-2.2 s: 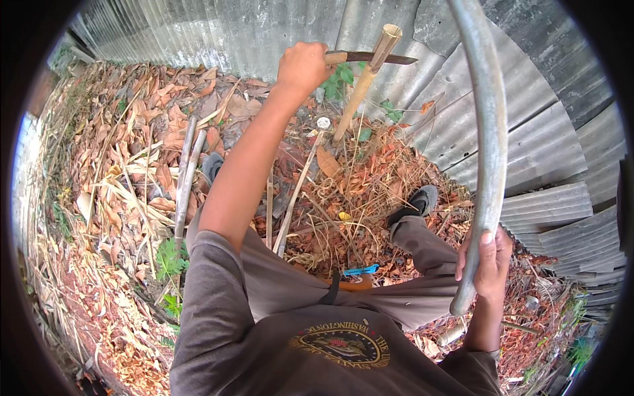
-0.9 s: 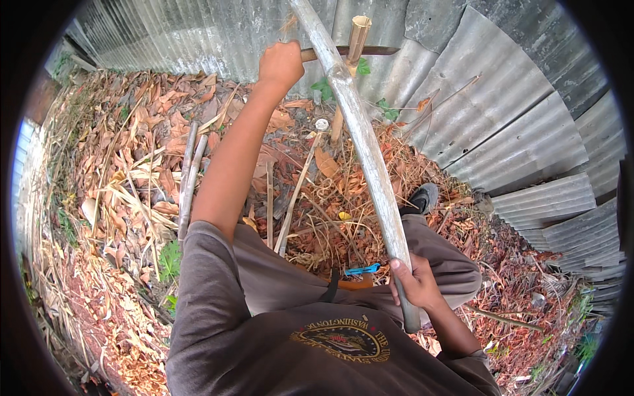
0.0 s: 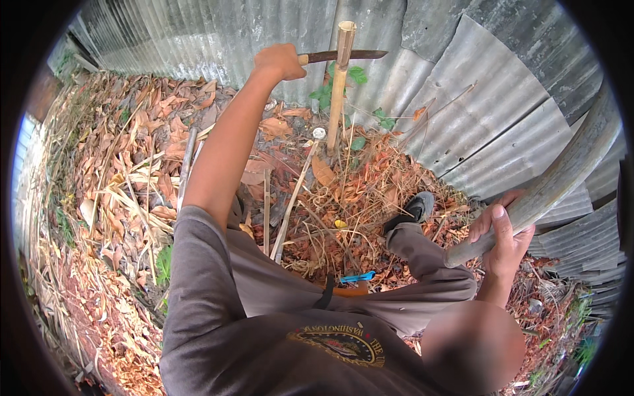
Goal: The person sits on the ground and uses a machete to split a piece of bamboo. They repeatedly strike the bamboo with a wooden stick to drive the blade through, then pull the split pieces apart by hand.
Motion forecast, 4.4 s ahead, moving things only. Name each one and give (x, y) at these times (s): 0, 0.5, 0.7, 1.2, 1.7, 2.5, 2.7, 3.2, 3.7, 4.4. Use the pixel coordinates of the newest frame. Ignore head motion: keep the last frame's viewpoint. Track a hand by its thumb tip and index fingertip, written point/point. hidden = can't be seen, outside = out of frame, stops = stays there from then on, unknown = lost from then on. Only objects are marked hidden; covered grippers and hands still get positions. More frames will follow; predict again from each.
machete with wooden handle: (329, 56) (334, 62) (333, 64) (337, 62) (338, 62) (336, 64) (340, 62) (323, 62) (306, 64) (277, 86)
bamboo piece with split end: (339, 84) (345, 85) (344, 86) (346, 86) (345, 90) (341, 93) (346, 91) (335, 93) (324, 94) (292, 106)
thick grey wooden stick: (565, 173) (415, 125) (428, 123) (420, 136) (407, 149) (556, 216) (439, 157) (510, 189) (531, 215) (489, 217)
left hand: (302, 75)/(287, 64) (296, 69)/(293, 62) (293, 72)/(292, 65) (295, 63)/(293, 58) (299, 64)/(298, 57) (300, 62)/(289, 61) (301, 62)/(293, 58) (280, 63)/(279, 59) (268, 66)/(267, 59) (231, 87)/(227, 81)
right hand: (500, 203)/(498, 199) (402, 184)/(402, 185) (418, 175)/(417, 177) (410, 201)/(410, 206) (390, 238)/(393, 238) (535, 222)/(519, 225) (402, 233)/(403, 238) (446, 207)/(442, 215) (494, 205)/(477, 213) (441, 252)/(438, 257)

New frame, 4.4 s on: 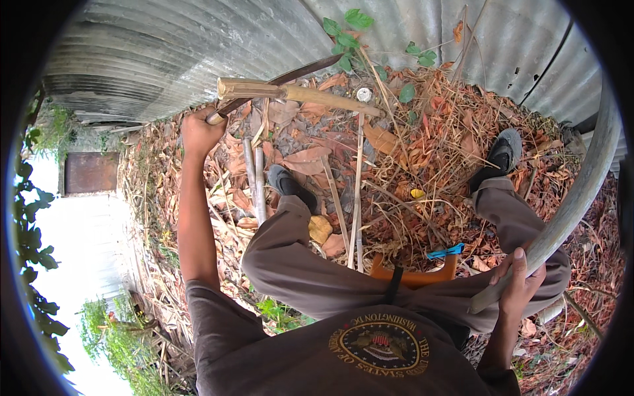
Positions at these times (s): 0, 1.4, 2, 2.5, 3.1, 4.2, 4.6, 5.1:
machete with wooden handle: (269, 84) hidden (312, 38) (320, 41) (373, 29) (337, 55) (342, 59) (307, 60)
bamboo piece with split end: (299, 94) (305, 88) (332, 67) (339, 77) (372, 73) (350, 74) (360, 78) (328, 75)
thick grey wooden stick: (584, 188) (593, 137) (450, 41) hidden hidden hidden (456, 57) (430, 65)
left hand: (223, 116)/(217, 112) (239, 87)/(236, 95) (299, 68)/(289, 70) (301, 71)/(296, 68) (351, 54)/(335, 55) (319, 102)/(310, 99) (316, 98)/(307, 87) (294, 114)/(288, 105)
right hand: (520, 248)/(517, 252) (547, 203)/(542, 209) (437, 206)/(457, 189) (437, 53)/(467, 52) unknown

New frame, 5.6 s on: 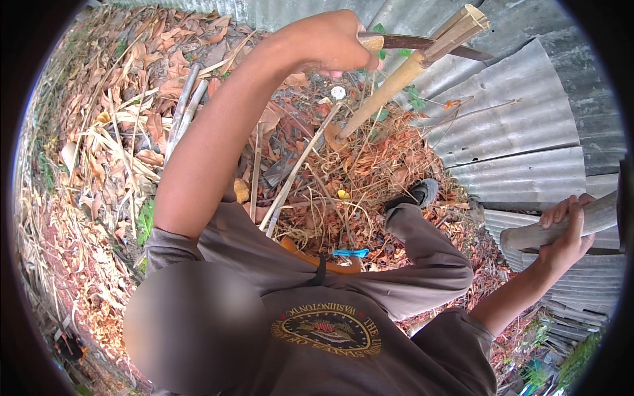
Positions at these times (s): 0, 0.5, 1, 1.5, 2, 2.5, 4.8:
machete with wooden handle: (408, 42) (386, 66) (383, 88) (360, 90) (347, 62) (358, 31) (368, 47)
bamboo piece with split end: (404, 73) (384, 81) (386, 90) (350, 102) (338, 85) (364, 69) (368, 85)
thick grey wooden stick: (599, 214) (542, 171) (538, 183) (529, 166) (507, 183) (493, 182) hidden
left hand: (376, 67)/(353, 59) (375, 93)/(349, 91) (379, 116)/(353, 98) (303, 53)/(297, 37) (289, 51)/(281, 40) (307, 40)/(290, 32) (313, 65)/(290, 55)
right hand: (573, 198)/(575, 197) (486, 242)/(487, 242) (476, 255)/(478, 254) (459, 257)/(463, 259) (447, 263)/(449, 264) (441, 265)/(444, 265) unknown

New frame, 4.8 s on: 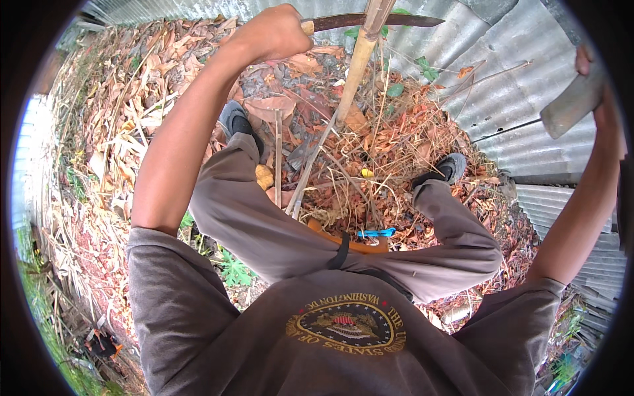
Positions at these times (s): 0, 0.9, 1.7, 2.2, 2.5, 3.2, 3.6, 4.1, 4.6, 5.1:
machete with wooden handle: (352, 19) (301, 23) (304, 22) (366, 50) (447, 130) (432, 160) (449, 115) (429, 59) (402, 37) (392, 44)
bamboo piece with split end: (361, 54) (318, 48) (324, 48) (342, 51) (418, 111) (395, 137) (400, 101) (393, 65) (372, 50) (365, 54)
thick grey wooden stick: hidden (595, 126) (461, 191) stops
left hand: (303, 44)/(282, 40) (248, 52)/(235, 52) (265, 61)/(243, 66) (420, 75)/(414, 85) (452, 154)/(445, 170) (416, 209)/(419, 192) (374, 196)/(369, 191) (359, 151)/(342, 146) (321, 145)/(304, 137) (310, 141)/(298, 127)

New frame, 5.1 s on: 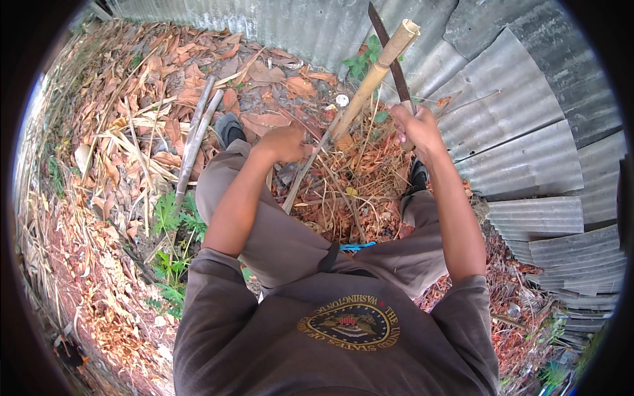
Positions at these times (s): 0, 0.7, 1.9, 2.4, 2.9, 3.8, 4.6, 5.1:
machete with wooden handle: (396, 73) (383, 84) (477, 10) (359, 32) (386, 58) (439, 128) (410, 109) (451, 113)
bamboo piece with split end: (373, 79) (364, 83) (337, 19) (341, 41) (365, 61) (414, 111) (389, 104) (424, 93)
left hand: (312, 151)/(299, 139) (315, 156)/(302, 146) (317, 162)/(304, 152) (317, 164)/(305, 154) (304, 159)/(293, 150) (299, 160)/(286, 151) (296, 159)/(285, 148) (293, 156)/(282, 145)
right hand: (395, 102)/(394, 114) (405, 107)/(383, 120) (457, 19)/(463, 49) (348, 55)/(354, 60) (543, 68)/(544, 104) (422, 153)/(418, 162) (390, 137)/(388, 144) (440, 136)/(428, 152)

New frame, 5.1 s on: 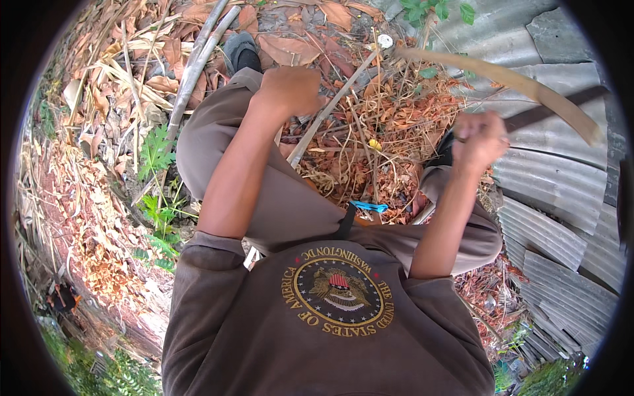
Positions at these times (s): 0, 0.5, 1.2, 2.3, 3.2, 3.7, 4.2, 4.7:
machete with wooden handle: (530, 116) (617, 228) (483, 74) (358, 31) (436, 8) (446, 16) (472, 59) (462, 101)
bamboo piece with split end: (507, 77) (487, 71) (463, 66) (375, 53) (425, 34) (431, 44) (467, 72) (458, 110)
thick grey wooden stick: (424, 214) (424, 214) (424, 214) (424, 214) (424, 214) (491, 219) (581, 247) (576, 193)
long thin bamboo strip: (330, 106) (326, 102) (297, 66) stops
left hand: (318, 98)/(305, 82) (317, 100)/(302, 86) (363, 77)/(359, 52) (380, 101)/(375, 92) (385, 29)/(406, 29) (403, 28)/(421, 18) (438, 63)/(425, 56) (420, 87)/(424, 75)

